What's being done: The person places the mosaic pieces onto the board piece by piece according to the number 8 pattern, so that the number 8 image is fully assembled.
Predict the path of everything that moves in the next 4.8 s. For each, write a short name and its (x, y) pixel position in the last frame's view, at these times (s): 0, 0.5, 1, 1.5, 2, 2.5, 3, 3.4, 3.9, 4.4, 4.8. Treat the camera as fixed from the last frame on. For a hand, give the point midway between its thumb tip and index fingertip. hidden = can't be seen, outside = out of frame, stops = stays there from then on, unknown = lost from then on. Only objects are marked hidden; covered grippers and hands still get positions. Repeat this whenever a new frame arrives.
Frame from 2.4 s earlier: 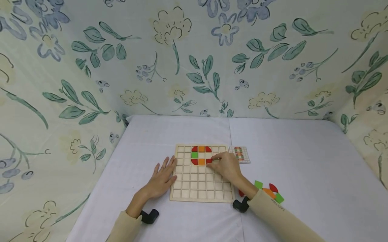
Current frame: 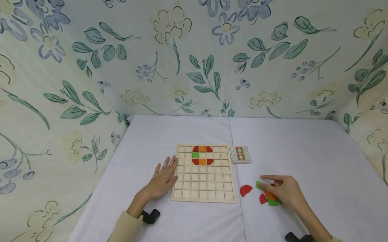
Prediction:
green square mosaic piece: (259, 185) (259, 183) (259, 181) (251, 172) (232, 160) (217, 156) (210, 155) stops
right hand: (264, 183) (263, 185) (264, 184) (256, 174) (237, 162) (221, 157) (214, 156) stops

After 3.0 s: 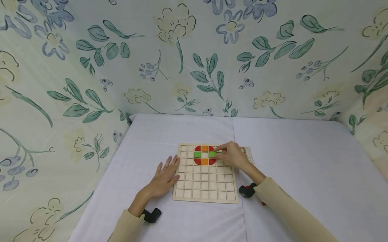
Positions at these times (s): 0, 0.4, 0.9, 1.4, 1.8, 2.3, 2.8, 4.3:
right hand: (216, 156) (216, 156) (217, 156) (217, 156) (216, 156) (230, 153) (260, 160) (281, 190)

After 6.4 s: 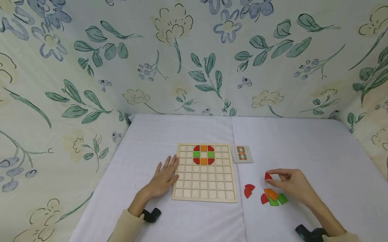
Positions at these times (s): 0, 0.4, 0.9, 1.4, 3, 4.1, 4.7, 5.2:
red quarter-circle mosaic piece: (268, 177) (247, 168) (223, 166) (212, 166) stops
right hand: (270, 179) (249, 170) (225, 168) (214, 169) (212, 170) (212, 170) (214, 169) (235, 164)

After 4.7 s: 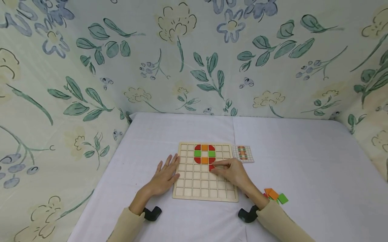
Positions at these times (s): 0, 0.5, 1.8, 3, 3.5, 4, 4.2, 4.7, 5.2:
orange square mosaic piece: (273, 194) (273, 194) (273, 194) (273, 194) (269, 187) (245, 177) (236, 175) (216, 168) (206, 168)
right hand: (215, 169) (236, 164) (281, 190) (276, 196) (272, 189) (250, 181) (240, 178) (219, 171) (209, 170)

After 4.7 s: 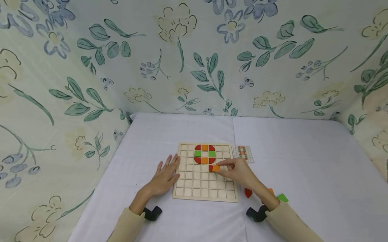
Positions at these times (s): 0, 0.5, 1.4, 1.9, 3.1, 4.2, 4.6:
orange square mosaic piece: (216, 168) (206, 168) stops
right hand: (220, 171) (209, 170) (208, 170) (209, 170) (255, 171) (257, 190) (257, 191)

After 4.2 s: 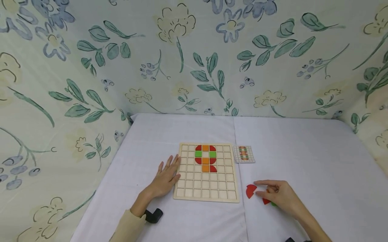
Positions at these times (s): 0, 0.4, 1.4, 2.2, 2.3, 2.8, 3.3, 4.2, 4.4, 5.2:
red quarter-circle mosaic piece: (252, 188) (252, 187) (251, 187) (248, 180) (246, 178) (229, 172) (208, 169) (198, 168) stops
right hand: (259, 190) (258, 191) (255, 191) (251, 183) (249, 181) (232, 175) (210, 172) (200, 170) stops

